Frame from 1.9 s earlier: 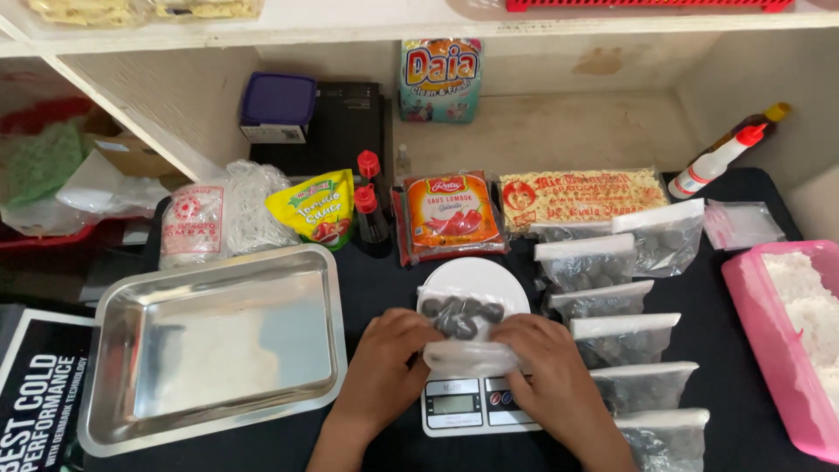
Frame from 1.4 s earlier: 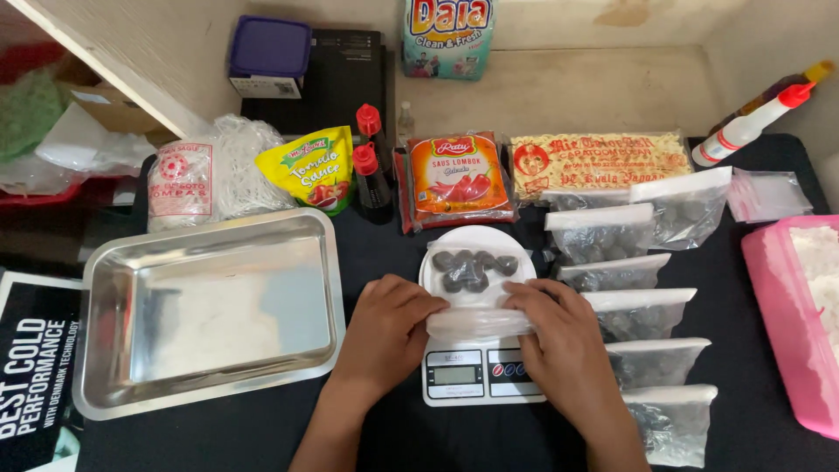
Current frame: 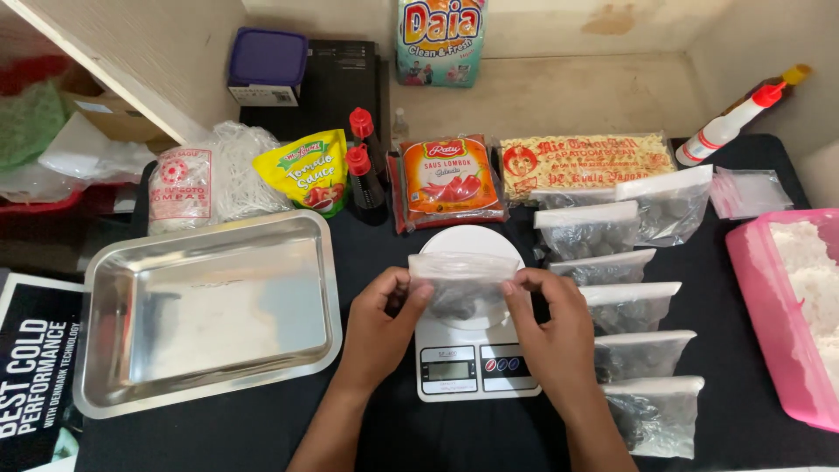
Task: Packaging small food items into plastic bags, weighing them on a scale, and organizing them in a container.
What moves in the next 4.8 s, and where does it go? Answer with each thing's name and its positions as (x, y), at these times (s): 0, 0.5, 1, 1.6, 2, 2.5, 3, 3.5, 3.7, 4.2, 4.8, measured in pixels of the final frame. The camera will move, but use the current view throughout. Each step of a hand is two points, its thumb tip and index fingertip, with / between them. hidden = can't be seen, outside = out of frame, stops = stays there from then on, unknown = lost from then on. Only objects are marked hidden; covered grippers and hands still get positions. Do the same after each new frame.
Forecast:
clear plastic bag of dark balls: (464, 286) (466, 291) (467, 303) (472, 341) (455, 337) (456, 328) (455, 327) (463, 319) (459, 309) (477, 323) (464, 332)
left hand: (427, 288)/(420, 292) (415, 290)/(409, 287) (430, 304)/(432, 300) (449, 310)/(465, 311) (447, 308)/(434, 303) (433, 291)/(435, 293) (445, 298)/(447, 302) (439, 297)/(437, 306) (440, 299)/(425, 301) (461, 315)/(452, 312) (446, 309)/(451, 310)
right hand: (508, 288)/(513, 282) (512, 293)/(527, 287) (515, 309)/(511, 308) (486, 321)/(469, 292) (462, 324)/(460, 317) (480, 306)/(474, 301) (480, 317)/(493, 299) (503, 298)/(529, 316) (464, 341)/(504, 307) (481, 320)/(504, 270) (503, 313)/(495, 307)

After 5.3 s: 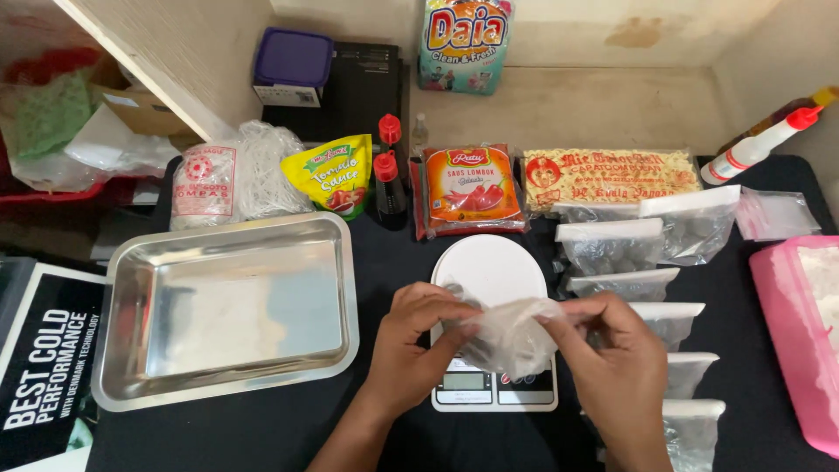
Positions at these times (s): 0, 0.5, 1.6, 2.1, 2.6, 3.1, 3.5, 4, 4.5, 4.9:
clear plastic bag of dark balls: (509, 333) (494, 323) (494, 311) (490, 313) (496, 317) (495, 301) (492, 307) (495, 327) (511, 335) (509, 328)
left hand: (475, 327)/(480, 314) (473, 328)/(471, 312) (489, 388)/(477, 357) (465, 389)/(465, 380) (469, 398)/(500, 357) (492, 357)/(499, 354) (501, 364)/(505, 357) (474, 350)/(482, 345) (489, 360)/(492, 364) (494, 352)/(521, 351)
right hand: (543, 319)/(551, 316) (534, 350)/(534, 343) (545, 372)/(568, 394) (537, 376)/(544, 381) (533, 358)/(547, 331) (534, 371)/(529, 368) (549, 372)/(561, 359) outside/(544, 392) (608, 397)/(630, 390) (604, 403)/(620, 395)

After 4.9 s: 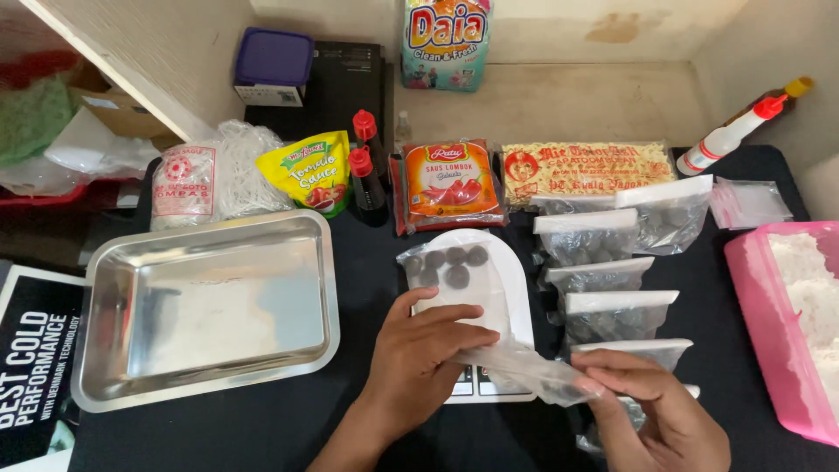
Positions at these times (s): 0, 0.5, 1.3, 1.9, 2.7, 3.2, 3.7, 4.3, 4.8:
clear plastic bag of dark balls: (482, 317) (492, 322) (469, 338) (491, 337) (566, 380) outside (605, 298) (506, 256) (520, 198)
left hand: (470, 342)/(494, 339) (457, 339)/(493, 326) (451, 398)/(446, 407) (451, 359)/(482, 340) (510, 417)/(496, 416) outside (544, 380)/(534, 205) (462, 311)/(462, 239) (472, 348)/(482, 313)
right hand: (574, 388)/(588, 379) (567, 417)/(580, 409) (532, 392)/(553, 370) (575, 378)/(562, 349) (690, 406)/(703, 356) outside/(749, 416) (720, 324)/(706, 283) (512, 301)/(491, 315) (501, 362)/(503, 275)

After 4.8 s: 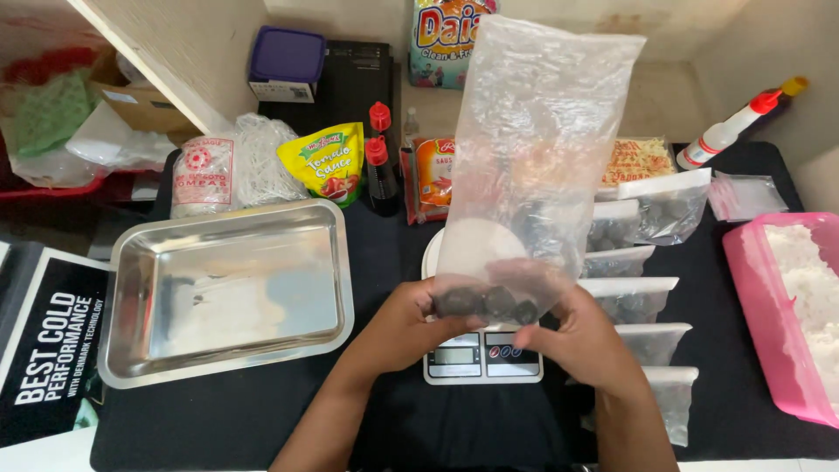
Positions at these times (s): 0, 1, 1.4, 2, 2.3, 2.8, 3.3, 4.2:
clear plastic bag of dark balls: (527, 184) (476, 214) (484, 233) (487, 231) (476, 226) (473, 227) (480, 224) (540, 242)
left hand: (482, 325)/(490, 292) (435, 266)/(438, 256) (443, 283)/(446, 288) (452, 281)/(446, 285) (444, 277)/(439, 273) (453, 269)/(448, 271) (469, 267)/(463, 254) (455, 269)/(466, 258)
right hand: (509, 336)/(510, 258) (517, 256)/(516, 248) (522, 290)/(524, 294) (518, 281)/(526, 291) (517, 276)/(531, 265) (514, 258)/(530, 240) (527, 258)/(561, 219) (571, 264)/(574, 246)

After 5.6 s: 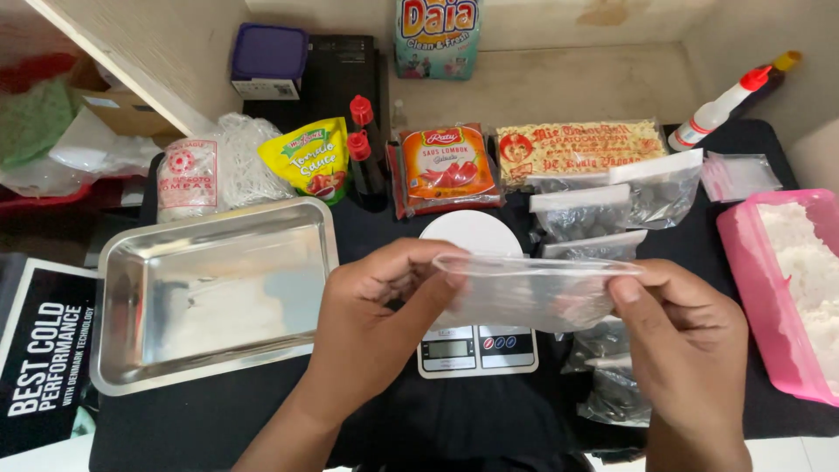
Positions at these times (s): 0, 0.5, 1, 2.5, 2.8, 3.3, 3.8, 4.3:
clear plastic bag of dark balls: (524, 291) (532, 285) (523, 279) (517, 285) (510, 289) (504, 290) (499, 293) (509, 284)
left hand: (457, 277)/(467, 263) (431, 256)/(498, 275) (442, 258)/(469, 255) (428, 271)/(473, 271) (415, 265)/(469, 273) (464, 304)/(454, 262) (444, 284)/(439, 233) (425, 283)/(467, 271)
right hand: (624, 283)/(616, 275) (629, 249)/(609, 240) (610, 268)/(591, 254) (628, 283)/(581, 245) (591, 297)/(581, 238) (590, 277)/(582, 292) (578, 293)/(574, 281) (586, 307)/(579, 245)

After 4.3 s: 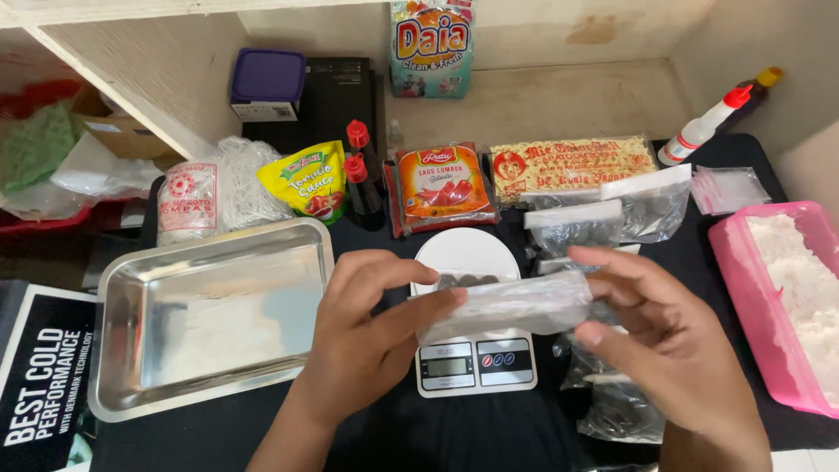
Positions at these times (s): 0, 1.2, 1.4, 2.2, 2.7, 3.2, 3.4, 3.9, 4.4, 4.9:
clear plastic bag of dark balls: (505, 303) (493, 303) (493, 306) (486, 297) (499, 299) (484, 306) (485, 299) (487, 295) (503, 296) (486, 308)
left hand: (422, 304)/(463, 292) (432, 302)/(462, 293) (450, 312)/(468, 306) (440, 306)/(436, 263) (410, 305)/(455, 287) (429, 328)/(453, 294) (439, 308)/(446, 288) (420, 304)/(438, 279) (446, 330)/(467, 290) (433, 307)/(440, 286)
right hand: (581, 324)/(572, 262) (569, 300)/(562, 281) (569, 301)/(563, 271) (560, 298)/(554, 286) (564, 297)/(562, 267) (547, 305)/(539, 295) (545, 298)/(537, 282) (555, 294)/(546, 282) (561, 286)/(560, 259) (522, 336)/(523, 289)

